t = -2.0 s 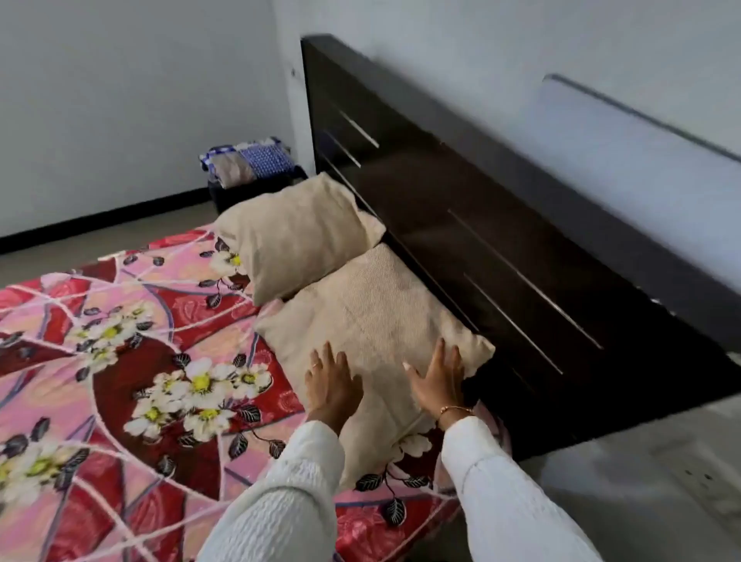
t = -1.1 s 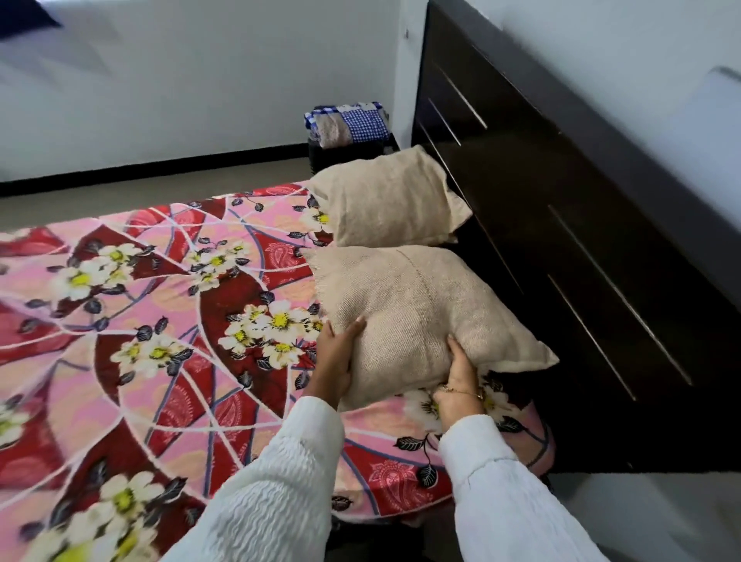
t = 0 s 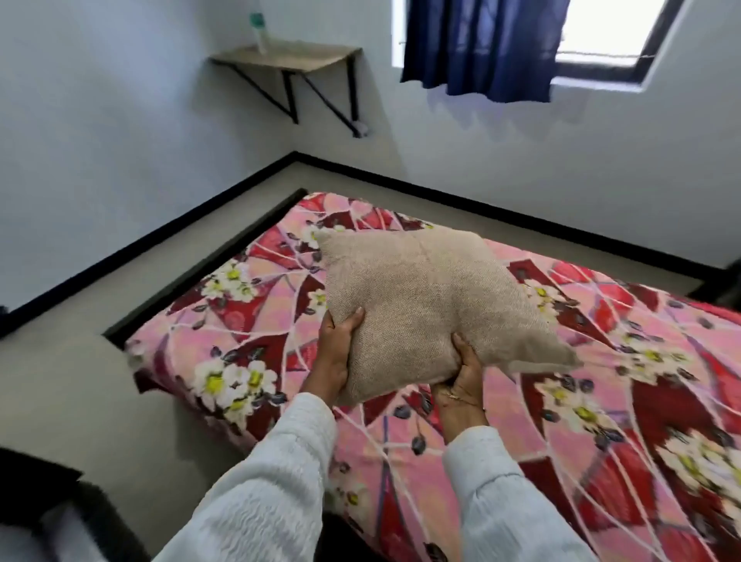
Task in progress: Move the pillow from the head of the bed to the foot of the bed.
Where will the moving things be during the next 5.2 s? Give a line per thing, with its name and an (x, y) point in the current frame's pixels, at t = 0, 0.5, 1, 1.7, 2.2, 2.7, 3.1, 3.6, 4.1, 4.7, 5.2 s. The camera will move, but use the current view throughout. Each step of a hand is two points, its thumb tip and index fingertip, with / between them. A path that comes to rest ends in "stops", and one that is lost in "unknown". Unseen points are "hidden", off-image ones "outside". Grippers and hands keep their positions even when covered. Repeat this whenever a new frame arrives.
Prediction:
beige pillow: (426, 307) (275, 243) (212, 265) (246, 284) stops
beige pillow: outside outside outside outside outside outside outside outside outside outside (595, 287)
left hand: (366, 313)/(354, 300) (238, 249)/(230, 245) (193, 269)/(192, 263) (265, 315)/(282, 302) (428, 429)/(448, 410) outside outside outside outside outside (533, 310)/(527, 311)
right hand: (448, 331)/(447, 320) (290, 282)/(285, 266) (204, 304)/(211, 299) (267, 345)/(291, 365) (448, 447)/(471, 466) outside outside outside outside outside (593, 322)/(582, 309)

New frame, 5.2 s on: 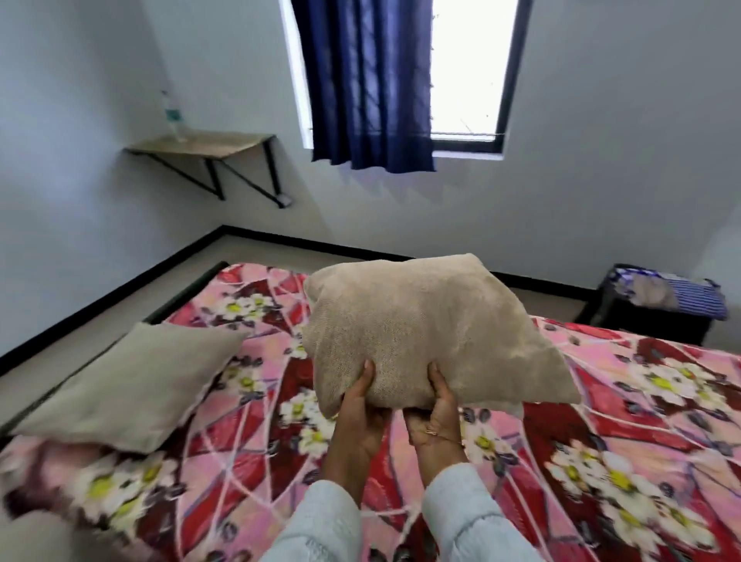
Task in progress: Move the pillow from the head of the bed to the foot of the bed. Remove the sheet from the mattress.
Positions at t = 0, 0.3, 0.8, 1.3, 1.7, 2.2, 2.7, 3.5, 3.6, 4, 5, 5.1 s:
beige pillow: (426, 330) (285, 310) (220, 281) (219, 283) (222, 299) stops
pink floral bed sheet: (521, 452) (521, 452) (521, 452) (521, 452) (521, 452) (521, 452) (521, 452) (521, 452) (521, 452) (521, 452) outside outside
left hand: (379, 357)/(385, 358) (237, 335)/(257, 342) (178, 292)/(194, 305) (188, 291)/(195, 295) (186, 309)/(190, 322) (255, 357)/(259, 357) outside outside outside outside outside outside
right hand: (427, 360)/(419, 351) (280, 335)/(266, 325) (209, 294)/(208, 291) (203, 290)/(210, 293) (209, 314)/(213, 317) (264, 371)/(267, 363) outside outside outside outside outside outside

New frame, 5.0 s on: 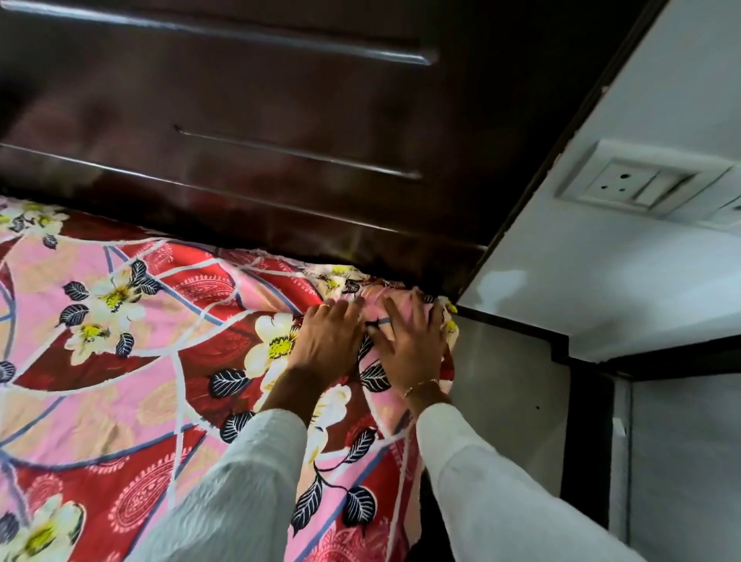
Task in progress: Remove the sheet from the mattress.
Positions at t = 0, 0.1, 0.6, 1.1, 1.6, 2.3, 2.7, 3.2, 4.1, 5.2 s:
pink floral bed sheet: (174, 406) (175, 409) (136, 437) outside outside outside outside outside hidden hidden
left hand: (363, 322)/(356, 310) (367, 332)/(365, 307) (334, 374)/(333, 354) (242, 459)/(244, 445) outside unknown
right hand: (376, 314)/(388, 302) (385, 320)/(381, 306) (347, 363)/(359, 328) (255, 451)/(248, 428) outside unknown

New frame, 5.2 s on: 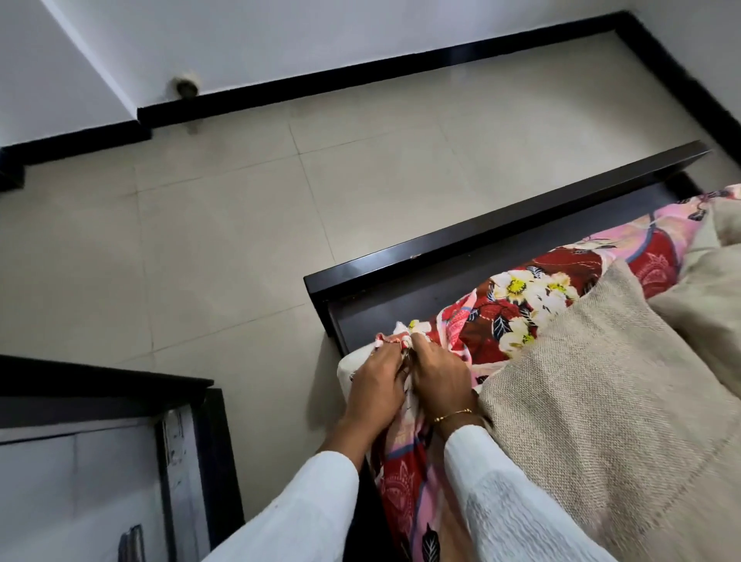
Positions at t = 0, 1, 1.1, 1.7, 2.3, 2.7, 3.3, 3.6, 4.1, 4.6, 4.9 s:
pink floral bed sheet: (509, 313) outside outside outside outside outside outside outside outside outside outside
left hand: (406, 362)/(405, 354) (413, 418)/(408, 382) (406, 369)/(413, 335) (418, 110)/(460, 77) outside (734, 20)/outside outside outside outside outside outside
right hand: (419, 354)/(412, 338) (429, 422)/(431, 383) (424, 379)/(426, 347) (417, 162)/(445, 122) (554, 50)/(600, 14) (694, 62)/(739, 41) (712, 182)/outside (714, 208)/(730, 212) outside outside (736, 212)/outside

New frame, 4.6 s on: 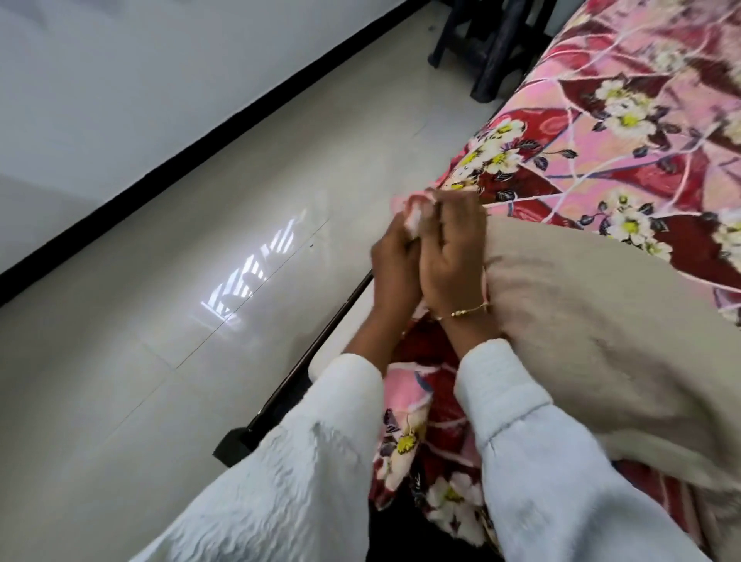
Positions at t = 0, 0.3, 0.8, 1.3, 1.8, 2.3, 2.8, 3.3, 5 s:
pink floral bed sheet: (625, 151) (617, 164) (677, 162) (695, 147) (695, 147) (695, 147) (695, 147) (695, 147) hidden
left hand: (420, 225)/(431, 224) (368, 373)/(366, 336) (454, 342)/(453, 315) (354, 316)/(357, 267) (232, 124)/(263, 71) (414, 14)/outside outside outside unknown
right hand: (433, 199)/(423, 197) (379, 405)/(382, 337) (473, 329)/(484, 304) (364, 291)/(371, 264) (263, 147)/(296, 100) (404, 63)/(431, 27) outside outside unknown

